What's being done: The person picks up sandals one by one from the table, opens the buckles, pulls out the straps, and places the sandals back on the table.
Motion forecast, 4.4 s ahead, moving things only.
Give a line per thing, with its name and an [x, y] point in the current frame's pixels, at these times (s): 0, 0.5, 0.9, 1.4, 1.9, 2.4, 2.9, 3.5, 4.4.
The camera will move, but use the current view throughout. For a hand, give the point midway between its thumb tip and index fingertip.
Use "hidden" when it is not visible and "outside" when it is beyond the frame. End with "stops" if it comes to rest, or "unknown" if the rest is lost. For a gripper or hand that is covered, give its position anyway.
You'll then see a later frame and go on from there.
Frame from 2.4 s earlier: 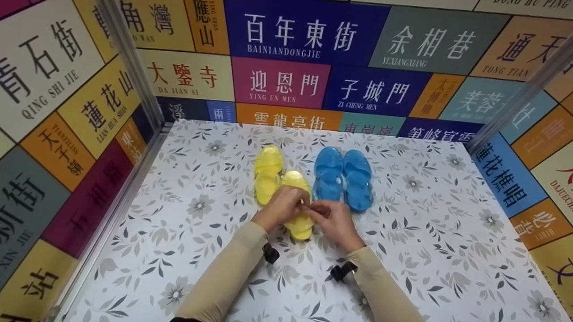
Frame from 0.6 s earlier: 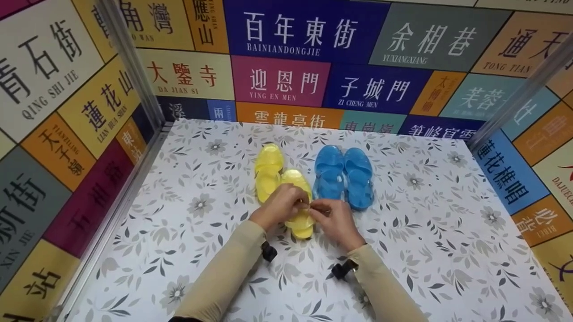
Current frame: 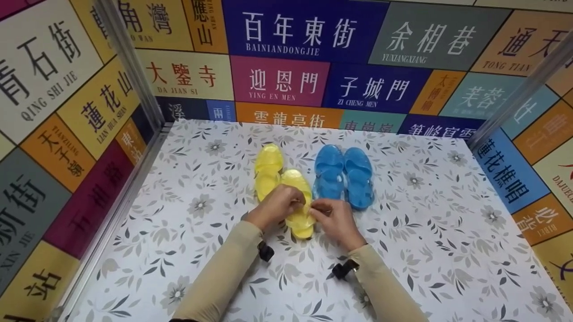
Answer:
yellow sandal: [299, 204] [299, 204] [299, 204] [298, 203] [297, 203] [298, 202] [298, 195] [300, 183] [300, 171]
left hand: [308, 199] [312, 195] [305, 195] [297, 200] [300, 214] [297, 213] [297, 205] [298, 197] [298, 184]
right hand: [315, 203] [315, 203] [314, 203] [316, 206] [313, 219] [312, 218] [311, 211] [312, 199] [308, 189]

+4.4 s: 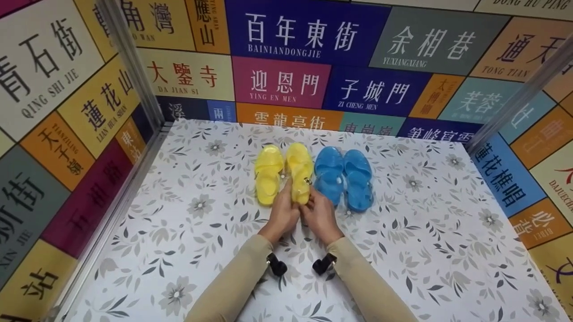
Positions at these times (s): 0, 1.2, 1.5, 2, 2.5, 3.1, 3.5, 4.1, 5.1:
blue sandal: [329, 176] [329, 176] [329, 176] [329, 176] [330, 177] [330, 176] [329, 177] [328, 180] [327, 194]
left hand: [298, 185] [299, 195] [302, 207] [324, 204] [328, 195] [330, 192] [330, 195] [327, 194] [328, 214]
right hand: [308, 190] [310, 196] [316, 204] [337, 204] [343, 197] [342, 195] [345, 196] [343, 198] [344, 214]

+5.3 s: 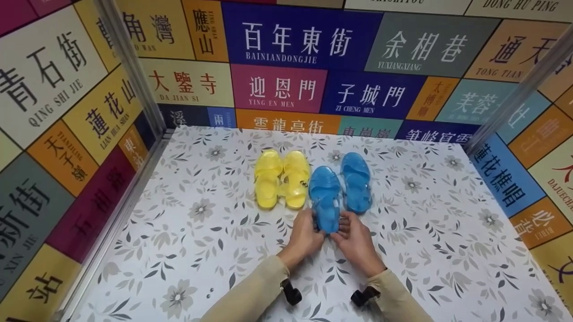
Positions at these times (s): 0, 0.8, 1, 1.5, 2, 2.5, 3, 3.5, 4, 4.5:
left hand: [327, 220] [317, 225] [312, 216] [317, 210] [317, 206] [317, 208] [320, 208] stops
right hand: [342, 219] [346, 221] [345, 213] [316, 201] [319, 205] stops

